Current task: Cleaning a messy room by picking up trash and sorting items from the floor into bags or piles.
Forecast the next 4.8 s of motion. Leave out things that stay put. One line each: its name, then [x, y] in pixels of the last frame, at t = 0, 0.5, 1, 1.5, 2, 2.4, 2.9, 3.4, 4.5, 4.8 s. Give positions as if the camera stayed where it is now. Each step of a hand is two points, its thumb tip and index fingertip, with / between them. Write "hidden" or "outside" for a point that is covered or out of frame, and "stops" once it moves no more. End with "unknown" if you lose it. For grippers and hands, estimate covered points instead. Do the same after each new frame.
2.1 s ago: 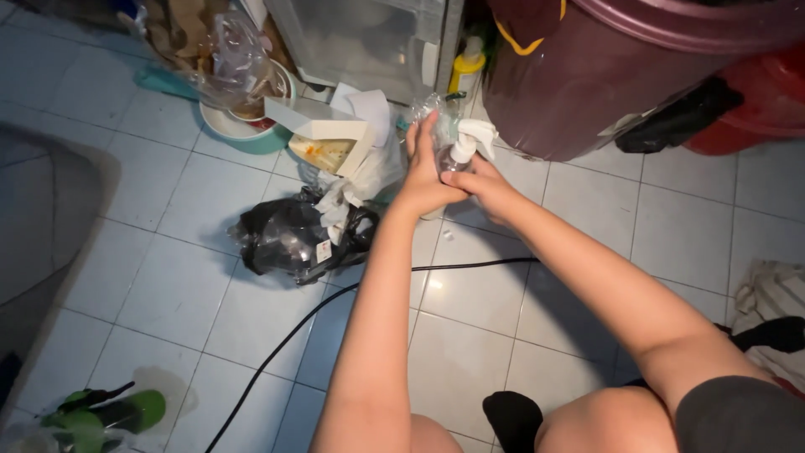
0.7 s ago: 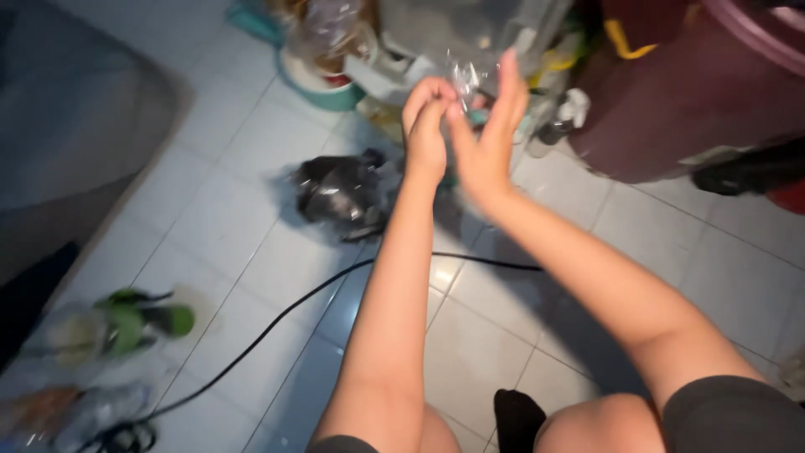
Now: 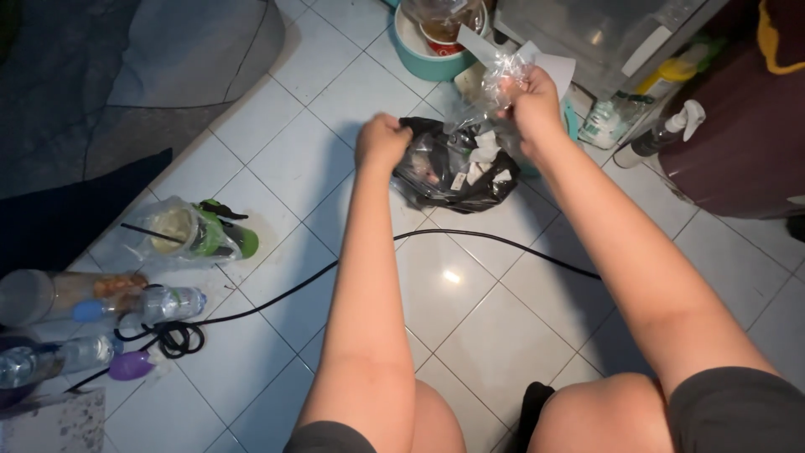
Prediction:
crumpled clear plastic wrapper: [498, 83] [476, 105] [448, 108] [455, 151] [444, 143] [450, 157] [455, 136] [455, 137] [410, 95] [409, 94]
small black trash bag: [453, 166] [453, 172] [462, 185] [463, 186] [461, 186] [458, 182] [463, 173] [453, 167] [413, 128] [412, 127]
left hand: [408, 128]/[392, 123] [424, 128]/[414, 126] [432, 130]/[430, 133] [442, 173]/[443, 122] [448, 170]/[435, 114] [445, 169]/[440, 111] [446, 191]/[445, 120] [449, 175]/[438, 120] [423, 140]/[396, 112] [422, 128]/[390, 105]
right hand: [504, 77]/[504, 73] [485, 112]/[505, 105] [439, 175]/[442, 146] [443, 148]/[443, 139] [442, 142]/[459, 124] [441, 145]/[447, 136] [520, 121]/[518, 111] [477, 177]/[478, 182] [456, 123]/[455, 116] [463, 130]/[470, 105]

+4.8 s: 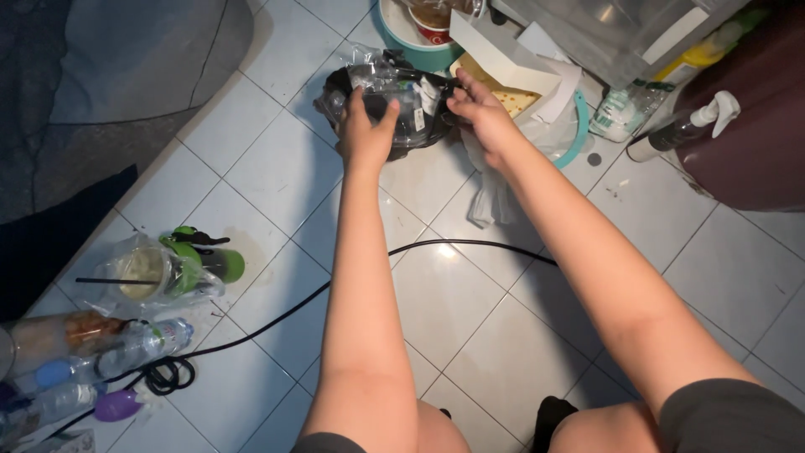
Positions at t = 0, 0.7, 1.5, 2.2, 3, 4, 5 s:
crumpled clear plastic wrapper: [381, 86] [383, 138] [383, 138] hidden hidden hidden hidden
small black trash bag: [390, 107] [404, 118] [404, 118] [404, 118] hidden hidden hidden
left hand: [402, 107]/[361, 83] [399, 115]/[340, 90] [697, 163]/[672, 76] [782, 368]/outside outside [708, 209]/[701, 142] [703, 161]/[674, 138]
right hand: [450, 103]/[454, 69] [451, 144]/[469, 85] [698, 156]/outside outside outside [786, 270]/outside [759, 250]/[767, 251]

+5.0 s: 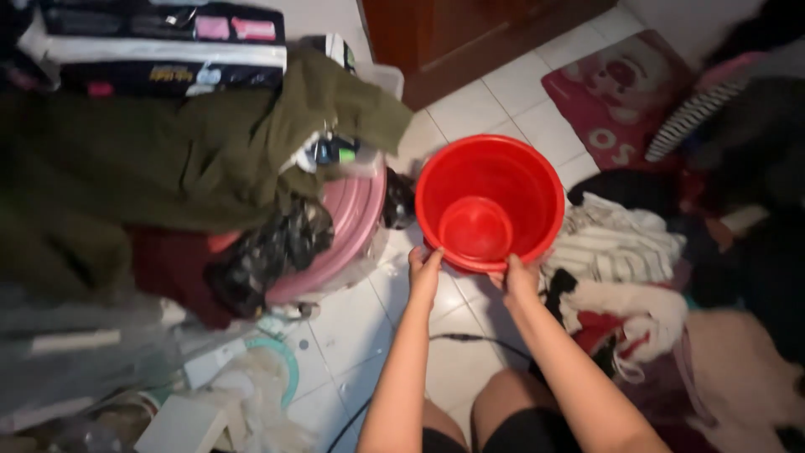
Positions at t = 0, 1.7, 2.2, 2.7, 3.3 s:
red plastic bucket: [488, 204] hidden [610, 417] stops
left hand: [440, 247]/[421, 243] [665, 7]/outside [425, 218]/[371, 191] [510, 263]/[483, 233] [502, 305]/[489, 284]
right hand: [510, 253]/[514, 247] outside [600, 236]/[608, 235] [607, 289]/[631, 270] [580, 302]/[603, 295]

